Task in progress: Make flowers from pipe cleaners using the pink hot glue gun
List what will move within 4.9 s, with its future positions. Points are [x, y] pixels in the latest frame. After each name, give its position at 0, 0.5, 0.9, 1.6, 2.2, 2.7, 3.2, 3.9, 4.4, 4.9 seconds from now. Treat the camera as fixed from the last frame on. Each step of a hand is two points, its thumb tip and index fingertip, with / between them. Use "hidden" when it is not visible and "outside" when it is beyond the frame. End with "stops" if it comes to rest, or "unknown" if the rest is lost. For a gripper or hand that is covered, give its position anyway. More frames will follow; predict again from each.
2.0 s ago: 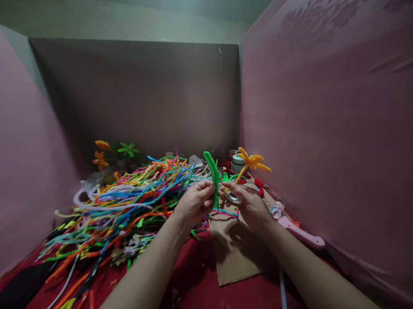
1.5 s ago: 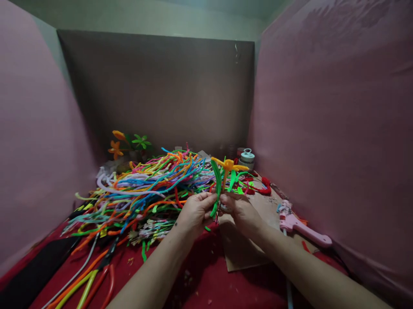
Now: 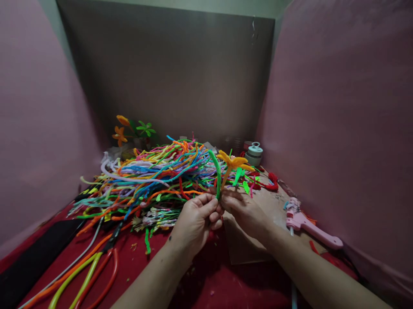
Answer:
orange pipe cleaner flower: [231, 164] [235, 162] [232, 161] [236, 164] [241, 168] [236, 167] [239, 169] [242, 173] [240, 169] [233, 164]
green pipe cleaner leaf: [218, 173] [221, 173] [220, 176] [223, 179] [225, 175] [222, 176] [222, 174] [236, 193] [232, 186] [236, 177]
left hand: [222, 199]/[218, 204] [222, 198]/[219, 203] [222, 200]/[221, 201] [221, 199]/[224, 208] [222, 198]/[223, 212] [223, 206]/[224, 214] [223, 205]/[222, 216] [227, 216]/[228, 230] [222, 203]/[226, 209] [224, 202]/[226, 215]
right hand: [222, 197]/[220, 204] [224, 202]/[217, 200] [224, 201]/[218, 199] [225, 204]/[219, 197] [226, 204]/[226, 202] [226, 204]/[226, 198] [222, 203]/[220, 201] [228, 211]/[226, 206] [224, 199]/[223, 198] [224, 200]/[220, 192]

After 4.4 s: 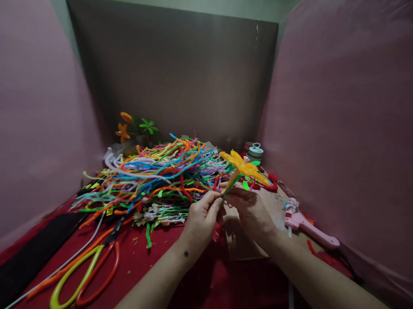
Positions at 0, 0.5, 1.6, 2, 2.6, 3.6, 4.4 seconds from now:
orange pipe cleaner flower: [241, 167] [234, 163] [238, 164] [237, 161] [242, 166] [247, 174] [245, 170]
green pipe cleaner leaf: [233, 184] [238, 176] [234, 180] [237, 178] [226, 173] [231, 173] [233, 187]
left hand: [223, 200]/[227, 206] [225, 199]/[226, 211] [221, 198]/[222, 207] [223, 198]/[221, 210] [227, 205]/[229, 204] [224, 205]/[227, 205] [230, 212]/[229, 219]
right hand: [225, 196]/[224, 195] [225, 197]/[221, 189] [221, 200]/[215, 192] [226, 200]/[219, 189] [226, 197]/[227, 195] [225, 197]/[221, 196] [230, 207]/[225, 200]

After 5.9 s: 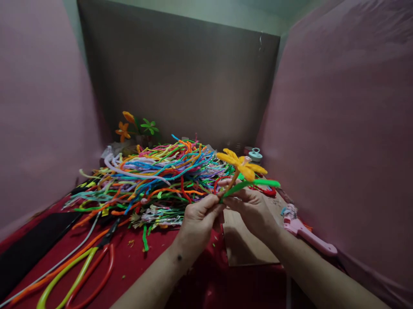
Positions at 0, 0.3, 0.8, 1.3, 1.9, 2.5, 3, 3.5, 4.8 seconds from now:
orange pipe cleaner flower: [240, 165] [240, 165] [243, 170] [246, 168] [249, 175] [250, 169] stops
green pipe cleaner leaf: [250, 184] [246, 183] [231, 176] [228, 170] [234, 177] [244, 185] [253, 183] [251, 179] [232, 172]
left hand: [224, 206]/[223, 219] [227, 216]/[226, 223] [223, 209]/[226, 206] [225, 205]/[224, 218] [222, 207]/[226, 210] [230, 210]/[231, 218] [226, 207]/[223, 223] [228, 208]/[232, 215] [223, 205]/[224, 217]

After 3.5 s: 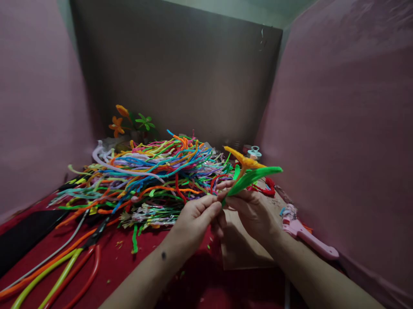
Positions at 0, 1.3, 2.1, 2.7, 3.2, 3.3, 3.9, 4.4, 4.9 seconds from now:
orange pipe cleaner flower: [245, 162] [247, 164] [245, 165] [236, 158] [238, 158] [237, 160] [253, 164] [250, 164] [247, 163]
green pipe cleaner leaf: [249, 178] [229, 170] [243, 178] [242, 169] [242, 169] [237, 173] [235, 169] [231, 170] [231, 179]
left hand: [224, 209]/[228, 216] [219, 205]/[219, 218] [218, 209]/[222, 211] [224, 207]/[225, 217] [224, 206]/[223, 218] [222, 206]/[220, 219] [222, 207]/[224, 217] [220, 204]/[217, 219] [225, 208]/[225, 219]
right hand: [226, 200]/[222, 192] [223, 203]/[222, 201] [223, 200]/[219, 196] [223, 204]/[216, 195] [223, 200]/[222, 194] [221, 201]/[221, 196] [225, 202]/[222, 196] [223, 203]/[219, 195] [225, 207]/[222, 196]

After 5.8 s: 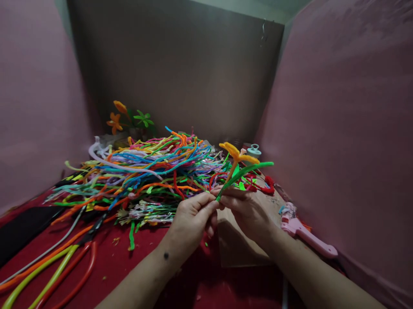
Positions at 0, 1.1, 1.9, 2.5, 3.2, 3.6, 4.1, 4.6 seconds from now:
orange pipe cleaner flower: [237, 157] [236, 151] [222, 148] [227, 157] [225, 148] [226, 148] [228, 153] [232, 159]
green pipe cleaner leaf: [243, 172] [225, 157] [208, 153] [216, 164] [224, 163] [226, 164] [230, 168] [231, 173]
left hand: [219, 202]/[219, 216] [204, 195]/[205, 200] [206, 190]/[202, 200] [207, 197]/[206, 204] [204, 192]/[205, 201] [206, 192]/[206, 202] [207, 195]/[207, 205] [207, 196]/[207, 200]
right hand: [221, 201]/[216, 193] [211, 185]/[214, 190] [207, 187]/[205, 187] [209, 189]/[208, 193] [209, 191]/[202, 189] [212, 191]/[207, 196] [211, 190]/[208, 190] [211, 188]/[205, 192]

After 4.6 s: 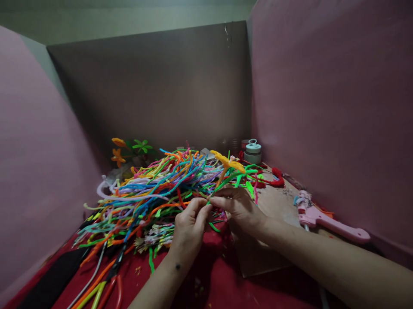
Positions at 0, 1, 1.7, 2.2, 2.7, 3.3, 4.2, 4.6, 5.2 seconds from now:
orange pipe cleaner flower: [227, 164] [223, 160] [221, 160] [224, 160] [214, 156] [216, 155] [200, 176] [195, 178] [193, 174]
green pipe cleaner leaf: [229, 178] [213, 169] [213, 176] [226, 174] [219, 168] [222, 166] [190, 187] [201, 193] [199, 185]
left hand: [212, 206]/[213, 211] [208, 204]/[212, 211] [208, 204]/[210, 210] [213, 207]/[214, 212] [209, 205]/[211, 209] [213, 206]/[216, 216] [215, 212]/[214, 208] [210, 216]/[212, 212] [211, 209]/[212, 200]
right hand: [212, 198]/[208, 204] [211, 204]/[211, 204] [210, 205]/[211, 205] [211, 202]/[213, 208] [208, 206]/[208, 209] [211, 202]/[213, 201] [204, 226]/[201, 226] [202, 233]/[196, 230] [204, 231]/[201, 226]

